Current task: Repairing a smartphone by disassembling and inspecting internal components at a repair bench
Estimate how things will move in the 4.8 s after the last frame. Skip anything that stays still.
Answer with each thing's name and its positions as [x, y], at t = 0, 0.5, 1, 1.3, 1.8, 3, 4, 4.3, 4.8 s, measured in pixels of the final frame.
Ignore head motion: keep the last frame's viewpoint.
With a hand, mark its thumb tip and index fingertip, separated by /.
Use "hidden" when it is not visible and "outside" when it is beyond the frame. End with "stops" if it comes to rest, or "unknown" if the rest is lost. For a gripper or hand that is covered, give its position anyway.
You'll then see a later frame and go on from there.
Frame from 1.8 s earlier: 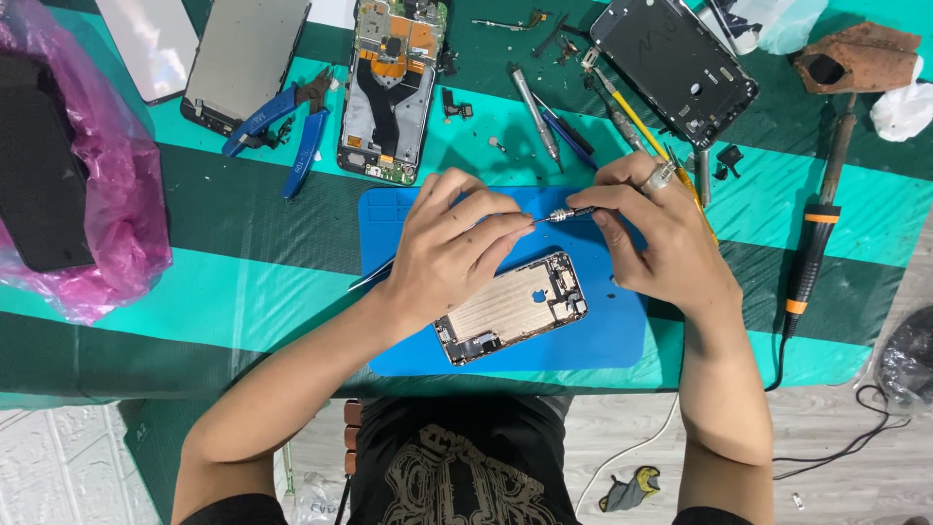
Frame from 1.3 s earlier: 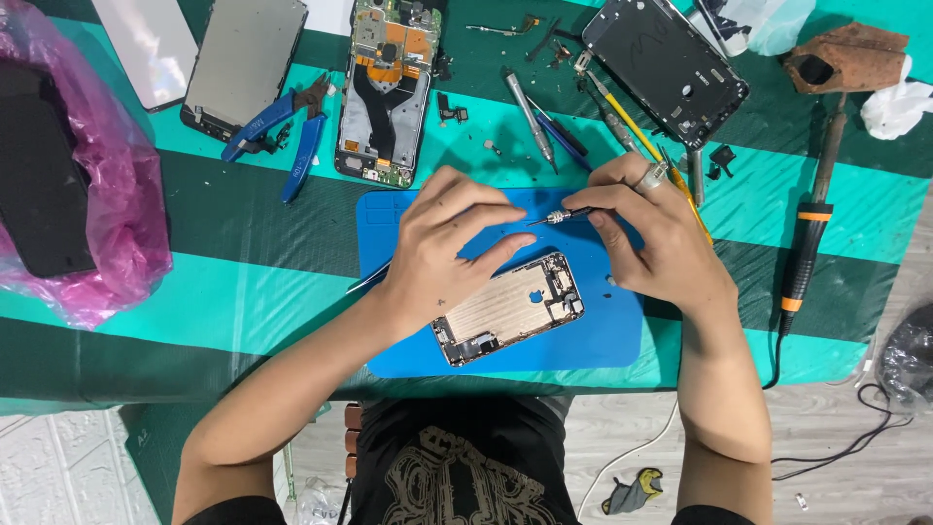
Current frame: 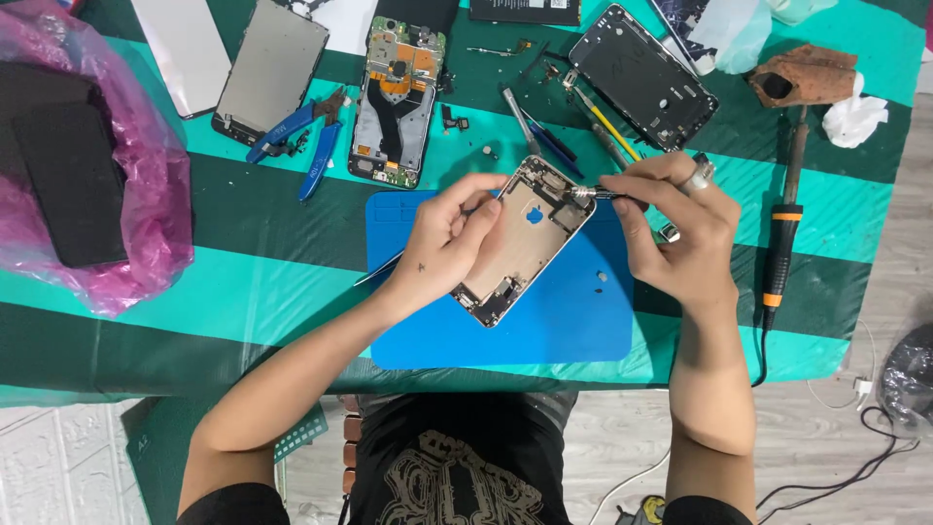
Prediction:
black precision screwdriver with chrome chuck: [599, 194] [570, 198] [566, 213] [566, 212] [565, 213] [567, 213] [569, 229] stops
left hand: [490, 211]/[508, 190] [497, 208]/[501, 201] [496, 223]/[500, 216] [499, 227]/[503, 217] [499, 227]/[503, 219] [505, 227]/[509, 215] [500, 226]/[501, 204] [492, 220]/[496, 197] [500, 225]/[507, 204]
right hand: [617, 192]/[599, 186] [597, 195]/[576, 192] [591, 208]/[574, 202] [592, 207]/[572, 203] [590, 207]/[571, 205] [576, 213]/[573, 203] [557, 233]/[574, 216] [555, 225]/[564, 213] [556, 225]/[564, 210]

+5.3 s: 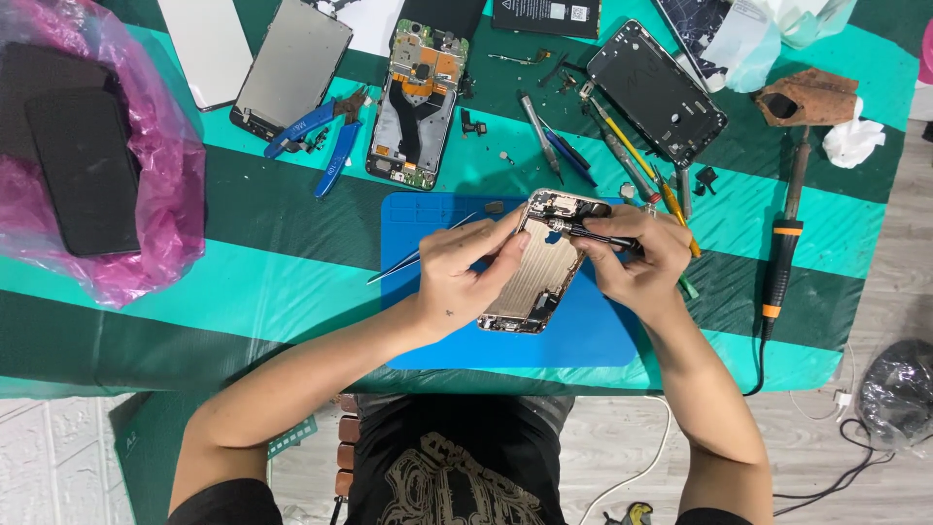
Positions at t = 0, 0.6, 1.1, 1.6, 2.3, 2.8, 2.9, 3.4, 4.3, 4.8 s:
gold phone back housing: [542, 261] [543, 250] [539, 274] [539, 293] [550, 271] [556, 270] [557, 271] [552, 273] [540, 240] [535, 240]
black precision screwdriver with chrome chuck: [586, 233] [652, 219] [682, 201] [680, 200] [686, 189] [681, 191] [682, 191] [685, 192] [601, 218] [597, 212]
left hand: [520, 234]/[530, 211] [506, 221]/[518, 196] [513, 231]/[523, 197] [509, 252]/[528, 210] [513, 247]/[522, 206] [517, 250]/[528, 218] [518, 248]/[529, 217] [522, 238]/[531, 208] [505, 211]/[518, 176] [494, 212]/[521, 170]
right hand: [571, 233]/[583, 223] [630, 217]/[651, 209] [667, 194]/[686, 188] [669, 195]/[684, 192] [684, 192]/[692, 190] [681, 192]/[688, 191] [680, 194]/[687, 192] [682, 194]/[688, 193] [548, 264]/[562, 259] [549, 262]/[560, 255]

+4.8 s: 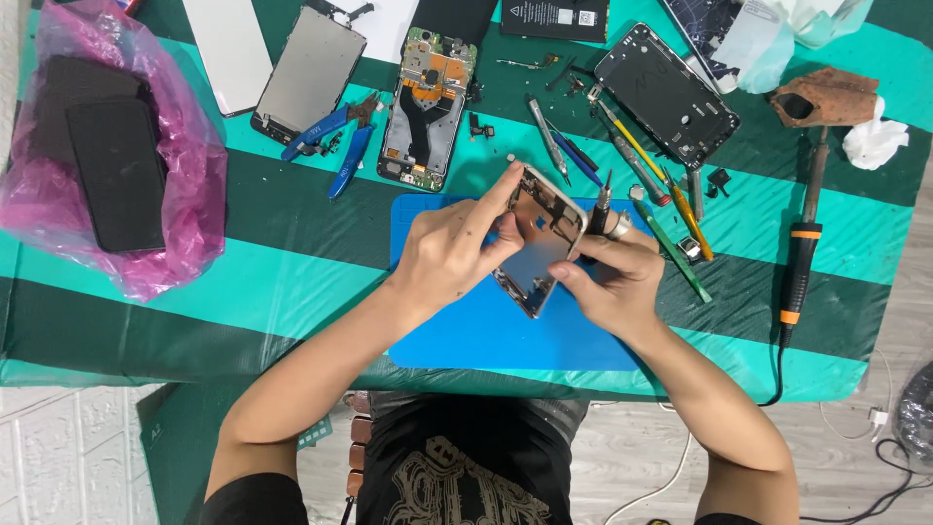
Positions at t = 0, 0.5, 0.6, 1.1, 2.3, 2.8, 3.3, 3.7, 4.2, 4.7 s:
gold phone back housing: [538, 239] [536, 242] [531, 248] [580, 279] [554, 230] [557, 236] [557, 234] [558, 235] [555, 234] [548, 234]
black precision screwdriver with chrome chuck: [601, 211] [599, 213] [596, 217] [648, 193] [583, 226] [578, 230] [572, 226] [572, 228] [575, 229] [677, 238]
left hand: [497, 211]/[521, 169] [479, 211]/[524, 171] [477, 210]/[521, 171] [519, 249]/[532, 210] [522, 217]/[533, 190] [529, 224]/[540, 198] [526, 224]/[535, 197] [527, 225]/[536, 198] [521, 222]/[529, 193] [510, 208]/[517, 173]
right hand: [552, 262]/[564, 255] [556, 263]/[565, 266] [554, 267]/[563, 268] [625, 280]/[606, 262] [572, 229]/[567, 208] [566, 223]/[560, 215] [555, 223]/[554, 216] [553, 223]/[555, 213] [552, 222]/[557, 209] [665, 220]/[667, 205]

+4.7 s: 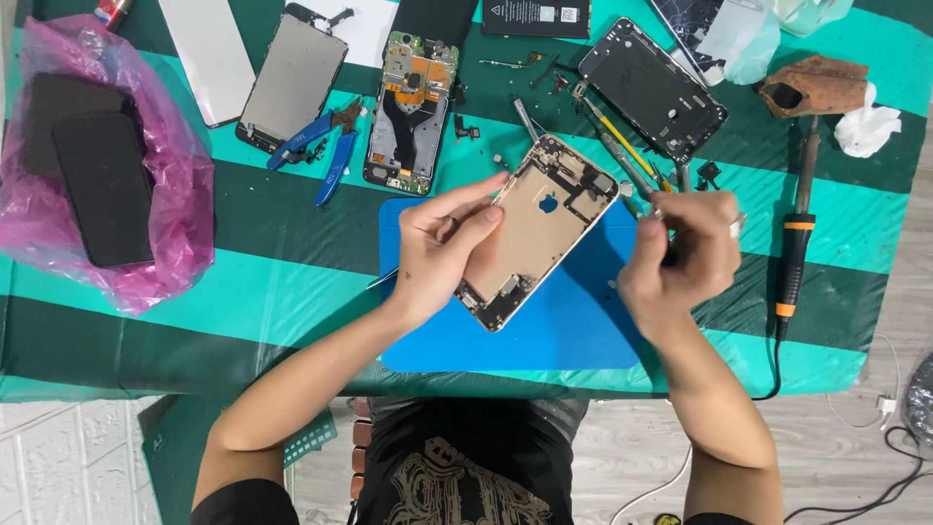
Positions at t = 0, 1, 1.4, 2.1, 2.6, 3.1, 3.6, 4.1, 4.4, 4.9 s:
gold phone back housing: [535, 233] [543, 287] [544, 283] [546, 273] [497, 190] [443, 145] [386, 108] [394, 113] [380, 104] [337, 84]
black precision screwdriver with chrome chuck: [665, 233] [646, 221] [639, 216] [613, 189] [555, 280] [537, 252] stops
silver precision screwdriver: [526, 122] [526, 122] [526, 122] [526, 122] [526, 122] [526, 122] [526, 122] [549, 115] [562, 156] [632, 152]
left hand: [496, 209]/[502, 173] [499, 248]/[519, 221] [496, 248]/[511, 225] [497, 241]/[507, 224] [442, 179]/[450, 150] [395, 153]/[400, 113] [335, 120]/[335, 73] [339, 116]/[340, 76] [329, 113]/[328, 72] [298, 102]/[299, 56]
right hand: [650, 216]/[653, 200] [635, 257]/[611, 235] [651, 206]/[621, 191] [617, 185]/[599, 162] [527, 288]/[522, 275] [700, 248]/[700, 239] [587, 167]/[569, 162] [546, 138]/[545, 141] [568, 178]/[562, 157] [715, 212]/[708, 189]

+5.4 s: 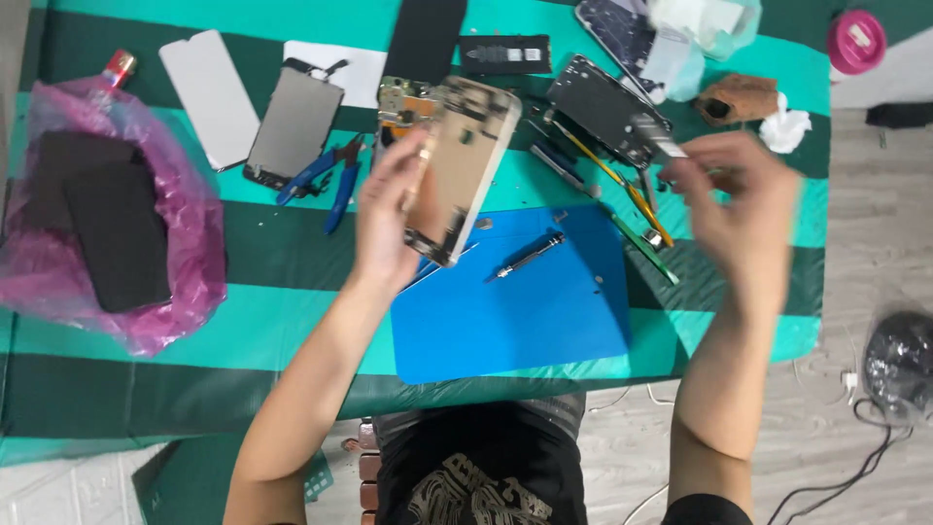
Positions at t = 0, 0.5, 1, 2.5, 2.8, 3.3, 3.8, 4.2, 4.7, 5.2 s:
gold phone back housing: [459, 171] [511, 215] [519, 224] [500, 212] [504, 214] [507, 214] [499, 204] [499, 215] stops
silver precision screwdriver: [674, 149] [538, 226] [546, 235] [534, 224] [538, 225] [548, 222] [528, 212] [517, 208] stops
left hand: [419, 167]/[420, 136] [483, 216]/[473, 177] [486, 219]/[477, 192] [464, 214]/[453, 190] [465, 216]/[456, 195] [473, 219]/[463, 202] [463, 209]/[460, 190] [470, 206]/[472, 190] stops
right hand: [668, 167]/[674, 157] [538, 230]/[549, 226] [544, 239]/[549, 233] [542, 216]/[536, 218] [533, 216]/[542, 215] [546, 215]/[565, 201] [500, 214]/[515, 199] [501, 199]/[507, 191] [499, 202]/[506, 197] [503, 200]/[513, 196]

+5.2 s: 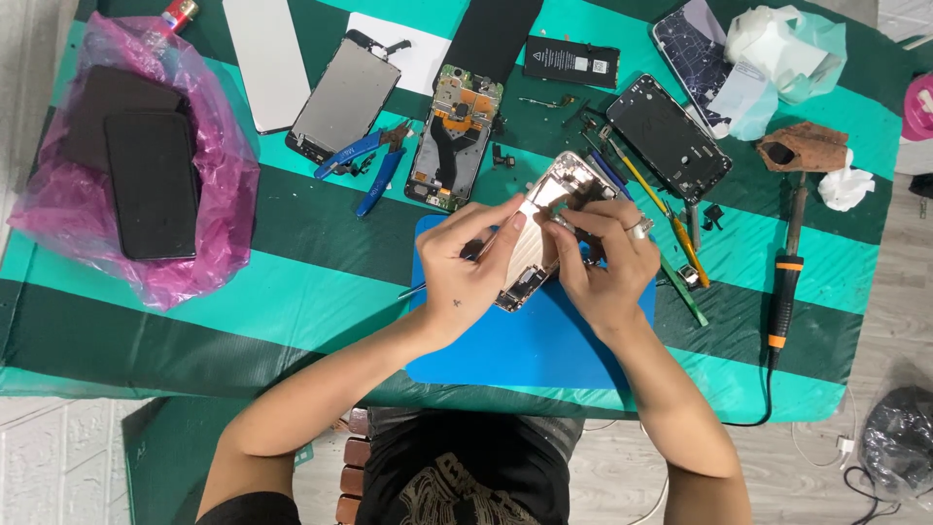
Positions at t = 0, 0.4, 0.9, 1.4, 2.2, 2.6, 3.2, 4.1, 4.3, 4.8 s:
gold phone back housing: [548, 232] [555, 235] [563, 261] [563, 252] [559, 249] [561, 238] stops
silver precision screwdriver: [566, 226] [592, 249] hidden hidden hidden [670, 258] [572, 239] [570, 239] [566, 237] [565, 233]
left hand: [515, 218]/[521, 202] [518, 219]/[519, 197] [528, 235]/[529, 213] [525, 228]/[526, 207] [524, 224]/[524, 201] [523, 230]/[520, 208] [528, 234]/[532, 219] stops
right hand: [553, 215]/[564, 213] [575, 232]/[593, 230] [640, 244]/[626, 231] [635, 205]/[602, 207] [617, 197]/[589, 206] [655, 253]/[665, 238] [567, 230]/[569, 229] stops

